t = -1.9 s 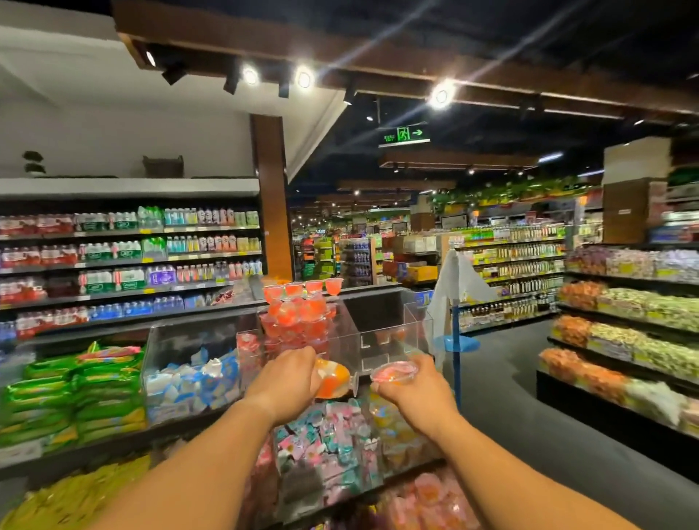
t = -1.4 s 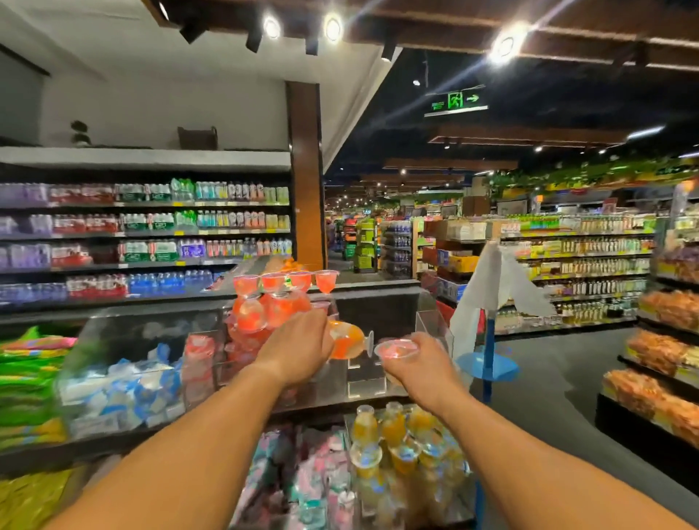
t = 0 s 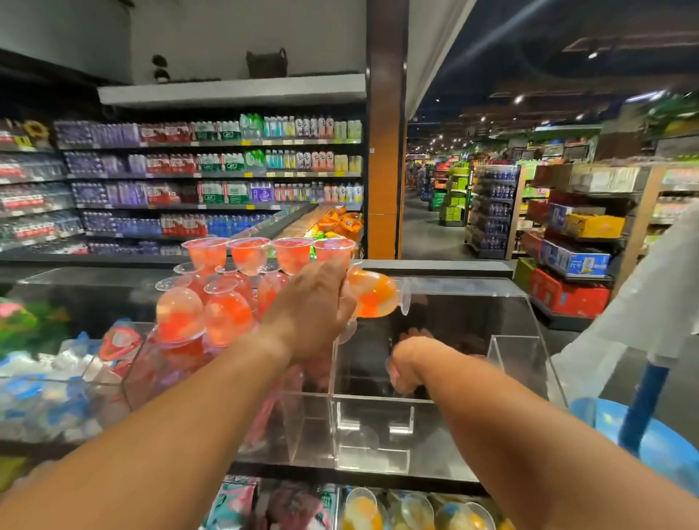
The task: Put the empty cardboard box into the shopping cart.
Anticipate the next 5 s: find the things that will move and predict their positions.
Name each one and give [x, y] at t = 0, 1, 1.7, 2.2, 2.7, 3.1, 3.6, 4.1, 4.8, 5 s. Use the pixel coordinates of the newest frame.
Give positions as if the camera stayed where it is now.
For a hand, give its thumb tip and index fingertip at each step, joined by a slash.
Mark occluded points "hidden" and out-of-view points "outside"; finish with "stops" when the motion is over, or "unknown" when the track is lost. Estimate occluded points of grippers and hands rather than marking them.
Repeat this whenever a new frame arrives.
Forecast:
orange fruit jelly cup: [372, 294] [371, 343] [363, 372] [362, 367] [373, 371] [373, 371] hidden hidden hidden hidden
pink-lidded fruit jelly cup: hidden hidden hidden hidden [407, 340] [420, 320] [430, 398] [455, 403] hidden hidden
left hand: [348, 282]/[343, 287] [357, 309]/[354, 308] [324, 299]/[321, 302] [342, 300]/[343, 290] [442, 260]/[418, 238] [428, 312]/[421, 313] [427, 384]/[416, 379] [443, 396]/[436, 397] [188, 402]/[176, 389] outside
right hand: [399, 372]/[398, 357] [358, 334]/[356, 318] [362, 371]/[360, 359] [368, 394]/[367, 375] [399, 351]/[378, 294] [421, 348]/[415, 294] [466, 317]/[470, 321] [500, 304]/[498, 313] [266, 387]/[283, 355] outside

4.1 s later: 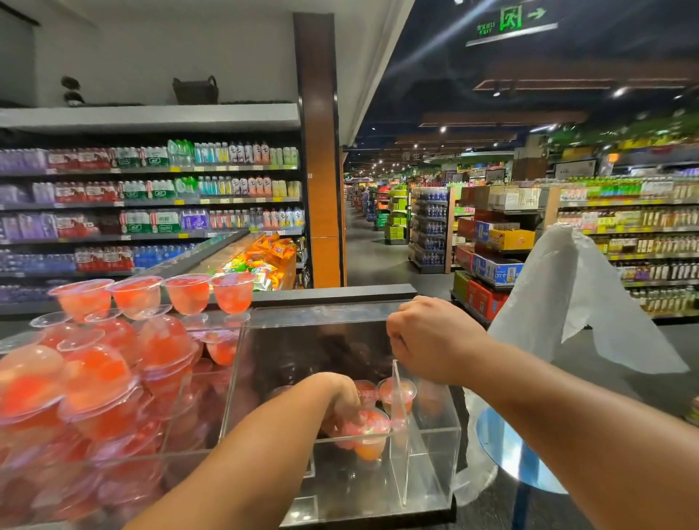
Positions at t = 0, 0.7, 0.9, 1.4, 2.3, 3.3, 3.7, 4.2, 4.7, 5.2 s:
left hand: [358, 428]/[351, 429] outside unknown
right hand: [389, 331]/[392, 339] [92, 468]/[135, 420] outside unknown

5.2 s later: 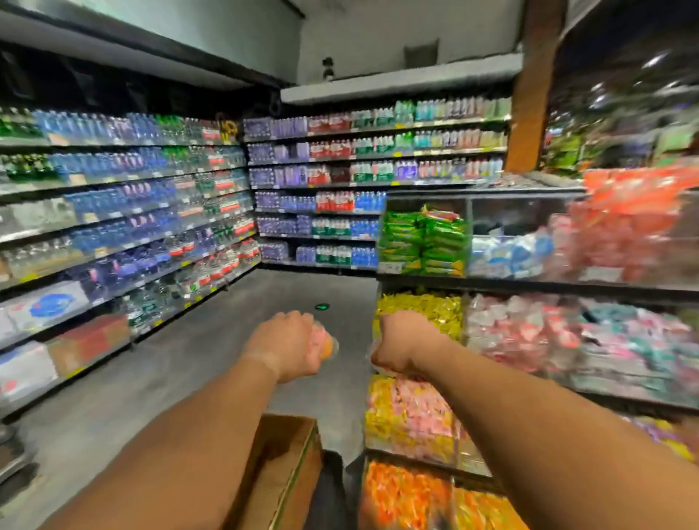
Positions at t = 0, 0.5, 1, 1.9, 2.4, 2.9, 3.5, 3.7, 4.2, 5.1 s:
pink-lidded fruit jelly cup: [370, 452] [626, 378] outside outside outside outside outside stops
orange fruit jelly cup: [323, 345] [660, 326] outside outside outside outside outside outside outside outside
left hand: [325, 342]/[314, 331] [694, 339]/[643, 312] outside outside outside outside outside outside outside outside
right hand: [382, 345]/[389, 335] outside outside outside outside outside outside outside outside outside

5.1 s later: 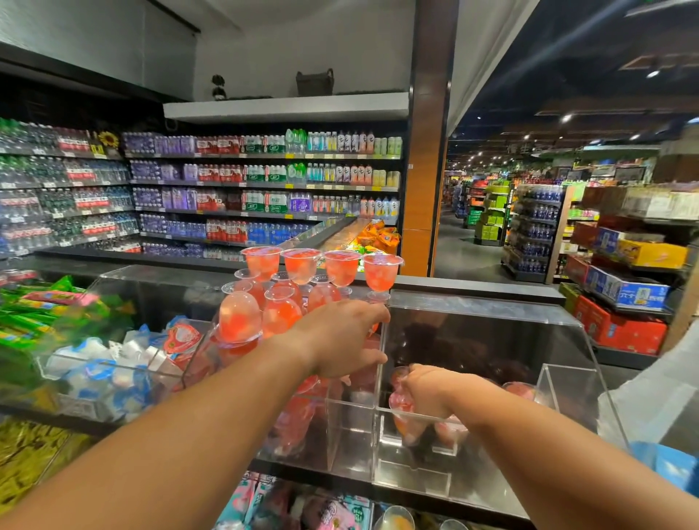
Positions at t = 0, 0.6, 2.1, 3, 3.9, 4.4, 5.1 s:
pink-lidded fruit jelly cup: hidden hidden [490, 464] [500, 497] hidden hidden hidden
left hand: [387, 350]/[391, 311] [434, 271]/[432, 294] [434, 323]/[415, 339] [378, 383]/[356, 375] unknown
right hand: [407, 441]/[404, 396] [389, 350]/[404, 307] [463, 444]/[474, 412] [393, 402]/[416, 399] unknown

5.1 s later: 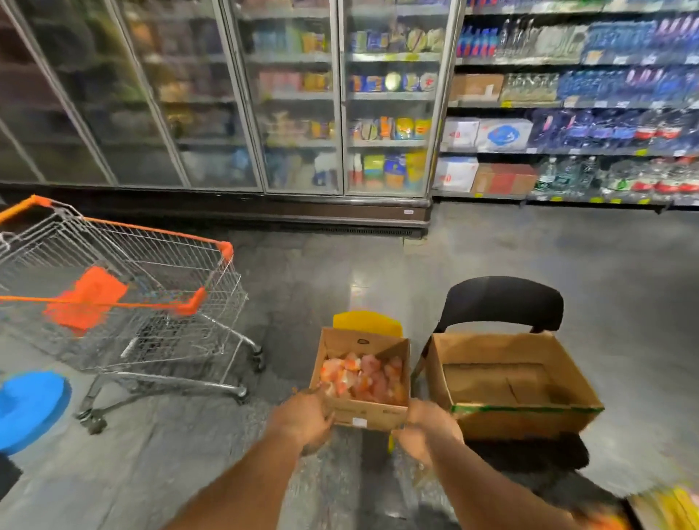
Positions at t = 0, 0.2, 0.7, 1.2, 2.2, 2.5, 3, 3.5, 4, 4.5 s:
pink-lidded fruit jelly cup: hidden hidden hidden [362, 371] [372, 360] [392, 328] [500, 261] hidden hidden hidden
pale orange fruit jelly cup: hidden hidden [347, 358] [348, 376] [352, 360] [366, 331] [457, 245] outside hidden hidden
left hand: [335, 408]/[328, 393] [332, 368]/[328, 366] [349, 366]/[342, 356] [348, 380]/[345, 366] [347, 364]/[349, 343] [362, 332]/[362, 319] [447, 255]/[454, 233] outside unknown
right hand: [394, 423]/[398, 421] [388, 380]/[390, 380] [372, 366]/[380, 362] [365, 375]/[366, 358] [372, 367]/[371, 356] [377, 335]/[385, 332] [479, 262]/[514, 273] unknown

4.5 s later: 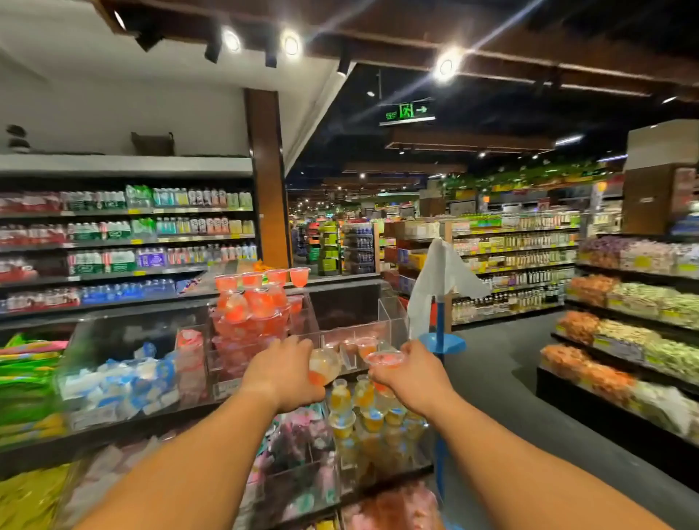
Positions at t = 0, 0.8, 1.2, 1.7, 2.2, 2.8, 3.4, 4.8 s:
pink-lidded fruit jelly cup: [384, 362] [365, 296] [351, 310] [353, 332] [349, 340] stops
pale orange fruit jelly cup: [323, 366] [334, 290] [322, 284] [326, 291] [325, 297] [342, 289] [351, 296] [340, 288]
left hand: [325, 385]/[312, 356] [337, 302]/[324, 281] [329, 295]/[313, 275] [331, 303]/[317, 285] [329, 307]/[315, 286] [340, 295]/[339, 275] [343, 293]/[336, 283] [342, 291]/[334, 286]
right hand: [369, 368]/[399, 350] [358, 302]/[366, 295] [340, 317]/[352, 313] [345, 328]/[341, 325] [347, 332]/[343, 329] [340, 298]/[338, 290] [348, 300]/[352, 286] [347, 302]/[340, 288]

